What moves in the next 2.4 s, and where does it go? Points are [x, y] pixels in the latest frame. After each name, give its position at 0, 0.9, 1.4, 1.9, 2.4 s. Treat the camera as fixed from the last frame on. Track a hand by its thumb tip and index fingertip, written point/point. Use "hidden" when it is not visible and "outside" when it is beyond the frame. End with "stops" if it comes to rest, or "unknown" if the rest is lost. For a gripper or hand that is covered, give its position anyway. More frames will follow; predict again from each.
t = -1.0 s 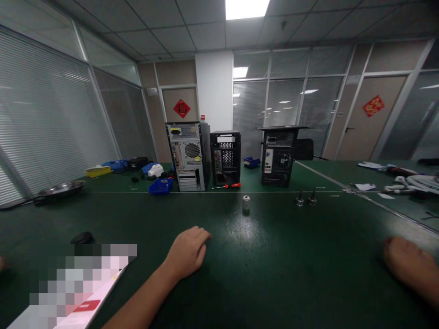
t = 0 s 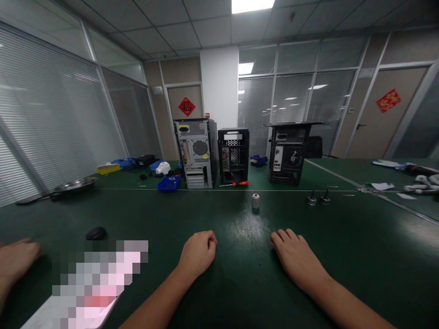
right hand: [275, 244]/[273, 243] [264, 257]/[260, 255] [275, 261]/[263, 241] [270, 252]/[265, 250] [264, 252]/[260, 251]

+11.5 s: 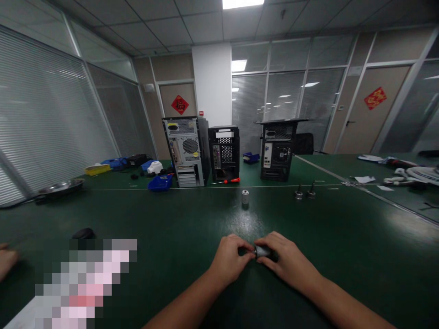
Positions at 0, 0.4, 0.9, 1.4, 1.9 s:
small grey cylindrical motor: [262, 251] [265, 243] [269, 243] [267, 250] [268, 257]
small dark metal part: [250, 252] [246, 245] [246, 243] [252, 248] hidden
left hand: [254, 256]/[257, 251] [248, 244]/[250, 243] [247, 246]/[251, 241] [253, 250]/[253, 247] [257, 249]/[257, 258]
right hand: [263, 259]/[254, 246] [262, 247]/[259, 234] [267, 245]/[261, 234] [270, 255]/[259, 240] [260, 254]/[257, 255]

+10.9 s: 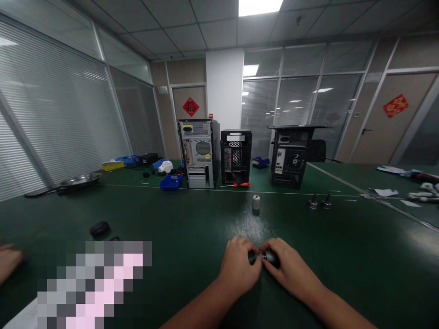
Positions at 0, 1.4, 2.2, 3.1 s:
left hand: [258, 258]/[260, 256] [247, 256]/[255, 252] [256, 256]/[257, 257] [257, 255]/[258, 261]

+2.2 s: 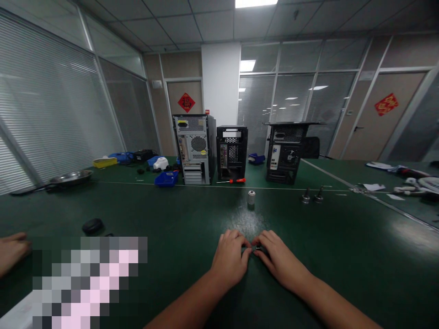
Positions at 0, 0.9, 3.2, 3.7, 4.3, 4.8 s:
left hand: [250, 248]/[251, 249] [251, 247]/[252, 253] [248, 251]/[252, 250] [248, 251]/[253, 250] [249, 250]/[253, 249] [259, 258]/[259, 262]

